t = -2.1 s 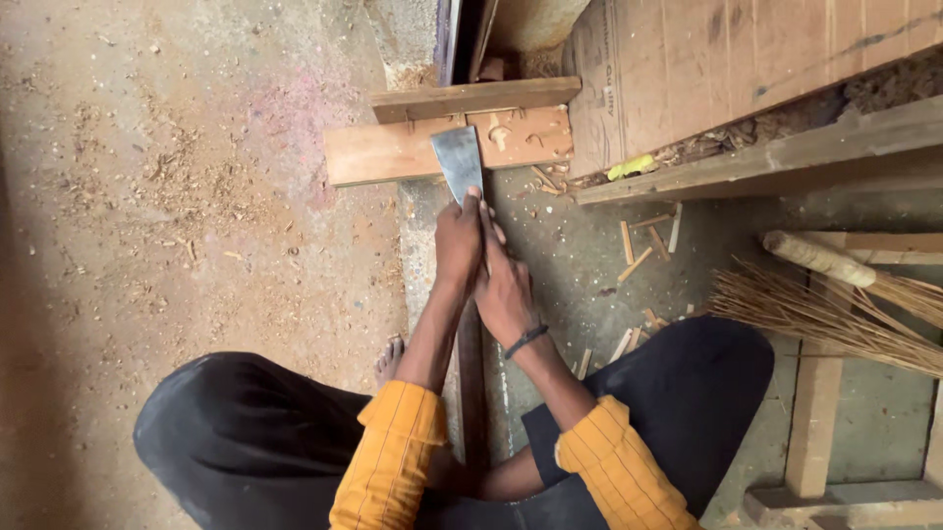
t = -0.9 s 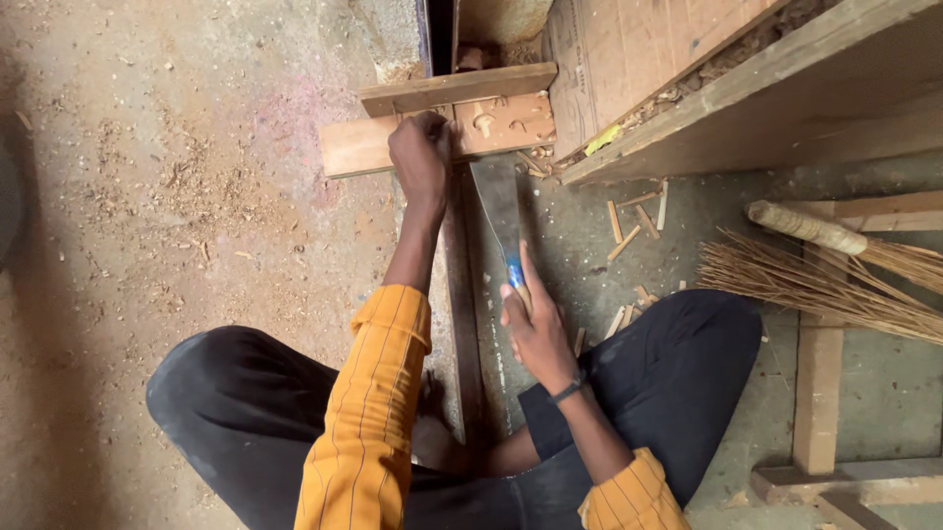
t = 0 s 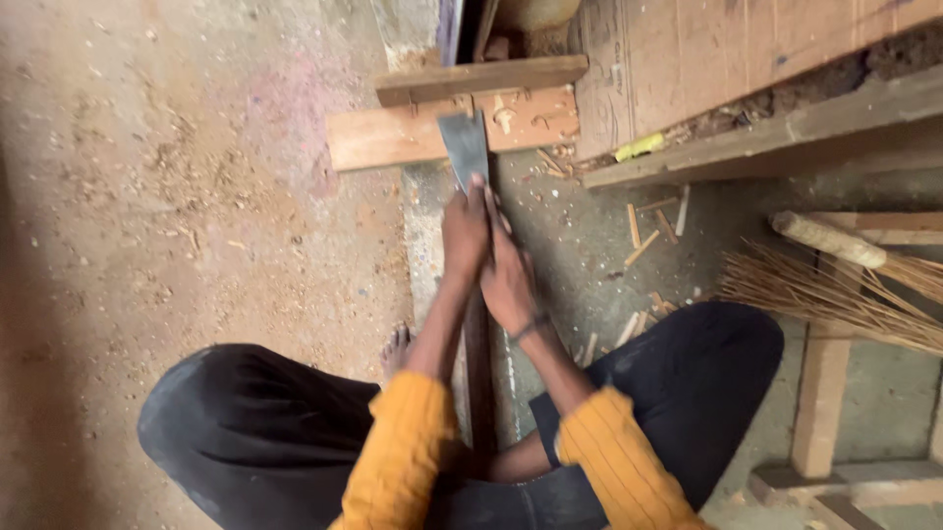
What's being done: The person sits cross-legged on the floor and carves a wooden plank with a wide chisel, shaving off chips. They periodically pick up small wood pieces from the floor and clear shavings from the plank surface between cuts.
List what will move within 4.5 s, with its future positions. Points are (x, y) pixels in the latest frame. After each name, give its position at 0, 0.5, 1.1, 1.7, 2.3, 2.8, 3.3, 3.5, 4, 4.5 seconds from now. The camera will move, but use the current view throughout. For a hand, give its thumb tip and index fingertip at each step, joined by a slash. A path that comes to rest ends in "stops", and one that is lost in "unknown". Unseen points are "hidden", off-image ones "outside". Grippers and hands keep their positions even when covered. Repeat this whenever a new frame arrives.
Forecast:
wide chisel with blue collar and wooden handle: (474, 180) (522, 276) (714, 393) (709, 395) (707, 389) (707, 392) (597, 330) (492, 233) (484, 204) (498, 189)
small wooden stick: (470, 106) (470, 106) (548, 211) (625, 237) stops
small wooden stick: hidden hidden hidden hidden (523, 189) (471, 115) (482, 115) stops
left hand: (475, 176)/(491, 201) (449, 154)/(450, 180) (534, 219)/(524, 214) (566, 311)/(563, 284) (496, 209)/(496, 209) (469, 139)/(467, 132) (469, 178)/(468, 182) (484, 230)/(511, 251) (486, 205)/(495, 225) (499, 193)/(502, 216)
right hand: (482, 251)/(494, 192) (530, 328)/(539, 268) (705, 445)/(721, 395) (710, 442)/(718, 388) (706, 437)/(718, 385) (705, 441)/(716, 392) (592, 389)/(620, 335) (505, 298)/(518, 243) (494, 270)/(506, 207) (499, 269)/(519, 209)

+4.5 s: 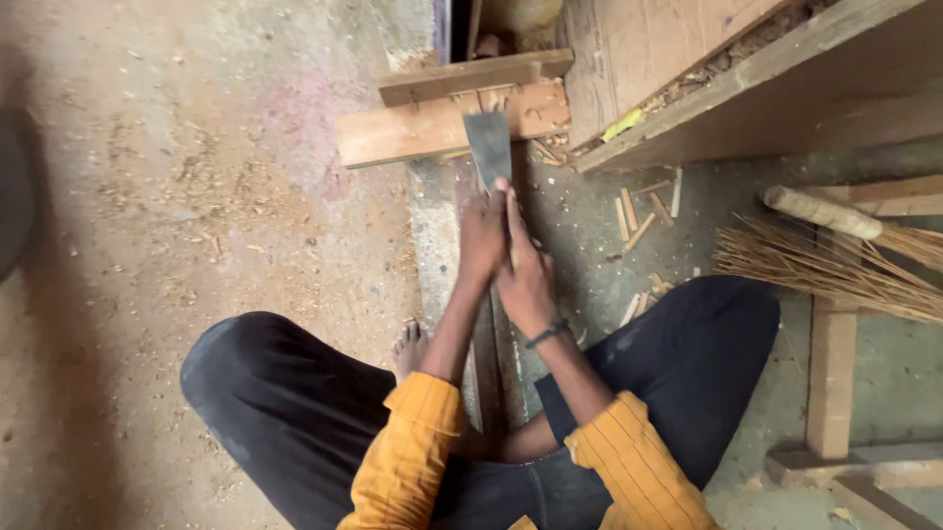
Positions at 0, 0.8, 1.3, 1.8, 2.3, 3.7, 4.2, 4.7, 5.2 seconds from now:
wide chisel with blue collar and wooden handle: (497, 180) (494, 204) (485, 158) (568, 340) (678, 390) (684, 384) (683, 376) stops
small wooden stick: (479, 102) (479, 102) (479, 102) (479, 102) (509, 156) (640, 220) stops
left hand: (498, 183)/(503, 207) (500, 205)/(512, 240) (488, 156)/(495, 193) (462, 131)/(447, 140) (497, 169)/(499, 179) (585, 295)/(602, 284) (459, 139)/(449, 135) (455, 123)/(455, 114) (457, 121)/(451, 123)
right hand: (501, 256)/(517, 195) (509, 276)/(516, 213) (495, 222)/(505, 160) (591, 395)/(599, 352) (659, 442)/(656, 413) (673, 430)/(660, 406) (667, 421)/(658, 401) (665, 427)/(662, 412) (662, 422)/(659, 409)

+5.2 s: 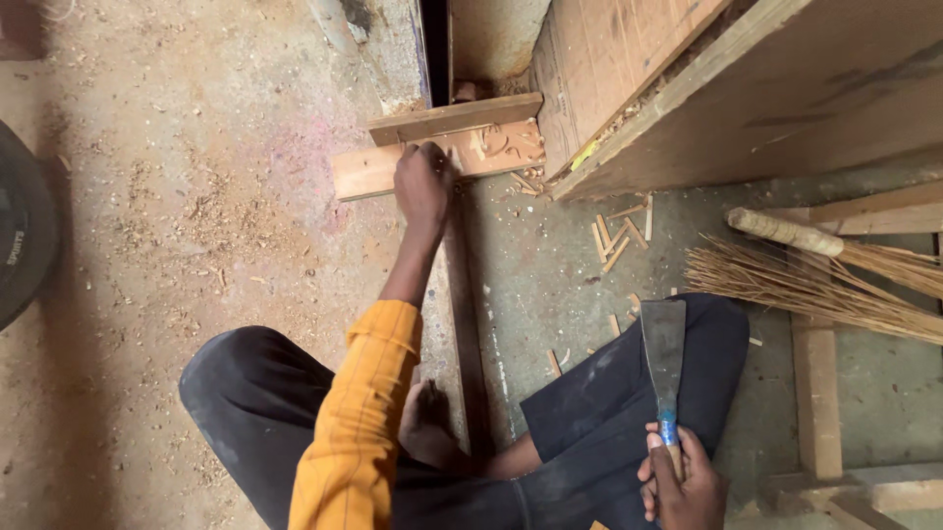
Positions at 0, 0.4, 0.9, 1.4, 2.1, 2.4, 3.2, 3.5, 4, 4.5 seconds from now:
wide chisel with blue collar and wooden handle: (666, 395) (637, 364) (464, 241) (464, 238) (462, 196) (509, 304) (482, 253) (463, 238) (459, 209) (502, 286)
left hand: (445, 158)/(440, 160) (448, 143)/(440, 143) (467, 253)/(489, 263) (466, 252)/(482, 266) (466, 209)/(471, 227) (462, 180)/(451, 183) (425, 186)/(437, 206) (466, 236)/(486, 247) (462, 203)/(477, 222) (448, 180)/(441, 190)
right hand: (651, 442)/(648, 430) (616, 420)/(631, 389) (479, 291)/(479, 245) (482, 301)/(478, 237) (474, 261)/(478, 206) (509, 353)/(521, 306) (485, 299)/(497, 250) (479, 296)/(483, 241) (471, 266)/(476, 211) (513, 336)/(520, 289)

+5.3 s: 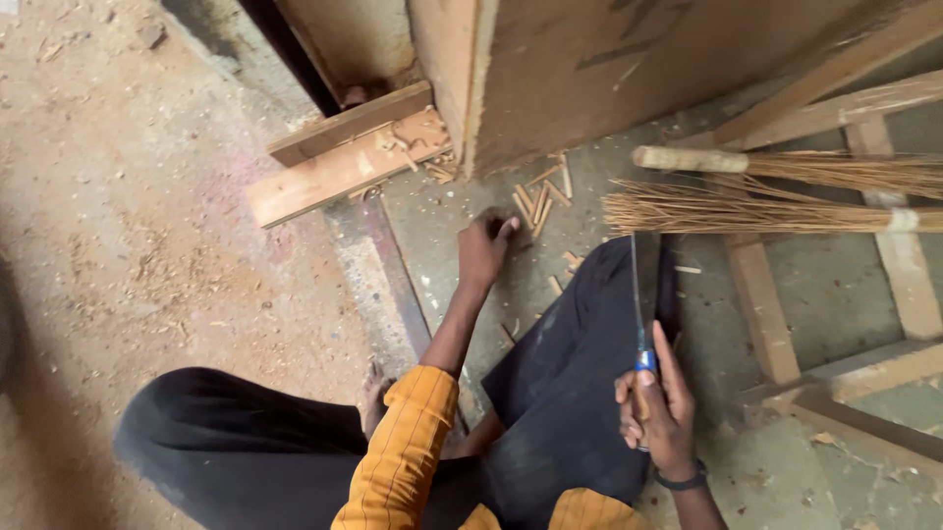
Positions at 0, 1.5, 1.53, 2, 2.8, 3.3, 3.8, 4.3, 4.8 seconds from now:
wide chisel with blue collar and wooden handle: (645, 330) (656, 329) (655, 329) (622, 315) (406, 224) (420, 204) (411, 232) (394, 195) (455, 254)
small wooden stick: hidden (392, 152) (382, 152) (362, 155) stops
left hand: (512, 227)/(511, 224) (407, 176)/(395, 177) (400, 177)/(389, 179) (367, 175)/(359, 180) (416, 238)/(437, 252) (421, 218)/(438, 235) (418, 235)/(443, 255) (402, 198)/(421, 212) (382, 179)/(377, 185)
right hand: (646, 374)/(657, 326) (657, 374)/(668, 327) (657, 374)/(668, 326) (613, 367)/(634, 312) (430, 271)/(413, 219) (431, 263)/(429, 207) (436, 280)/(423, 227) (425, 250)/(409, 192) (457, 291)/(466, 250)

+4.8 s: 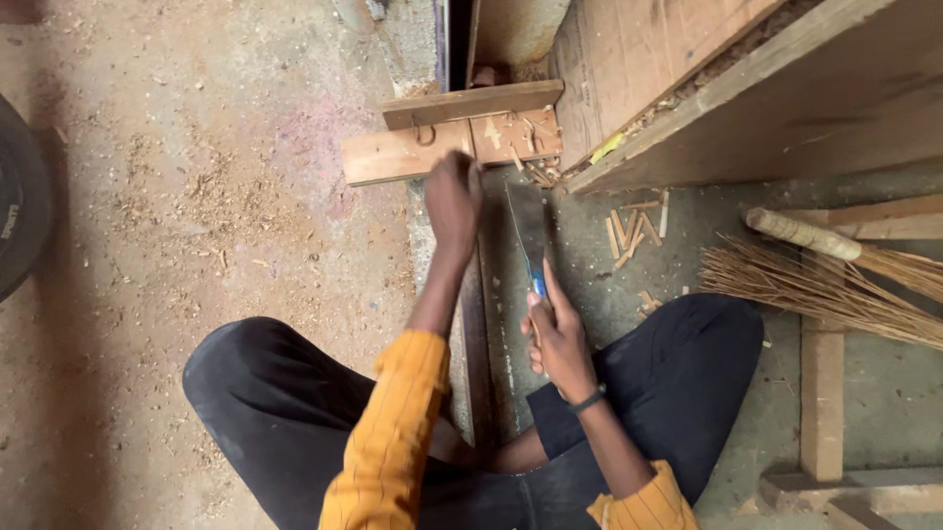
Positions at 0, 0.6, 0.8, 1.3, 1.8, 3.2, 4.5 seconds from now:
wide chisel with blue collar and wooden handle: (535, 262) (488, 233) (475, 218) (471, 183) (533, 262) (469, 183) (483, 213)
left hand: (476, 165)/(469, 169) (452, 191)/(467, 213) (476, 221)/(498, 241) (475, 183)/(486, 204) (473, 144)/(463, 144) (476, 178)/(488, 201) (452, 172)/(462, 201)
right hand: (530, 300)/(545, 260) (493, 279)/(506, 229) (490, 271)/(493, 216) (480, 236)/(493, 178) (527, 302)/(541, 261) (482, 236)/(489, 184) (485, 259)/(501, 213)

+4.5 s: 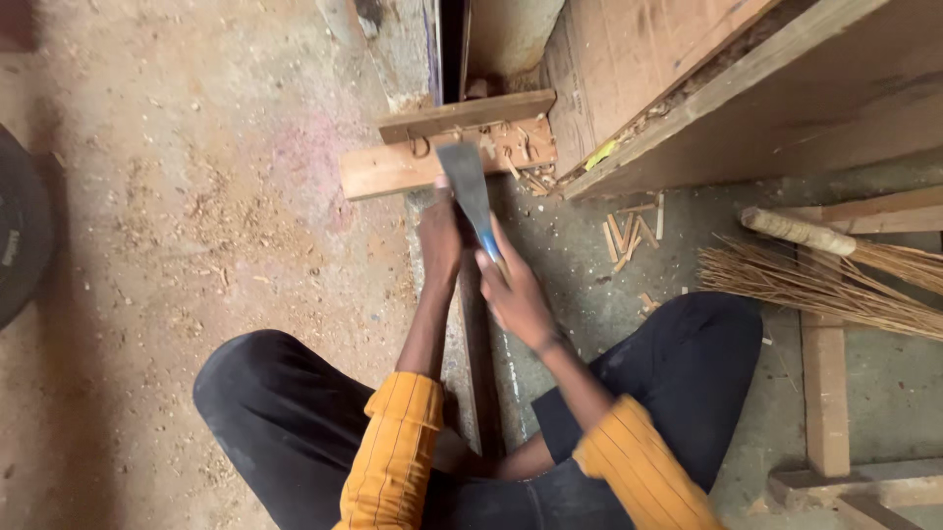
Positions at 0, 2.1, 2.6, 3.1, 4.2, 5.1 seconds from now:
wide chisel with blue collar and wooden handle: (480, 221) hidden hidden hidden (473, 230) (510, 257)

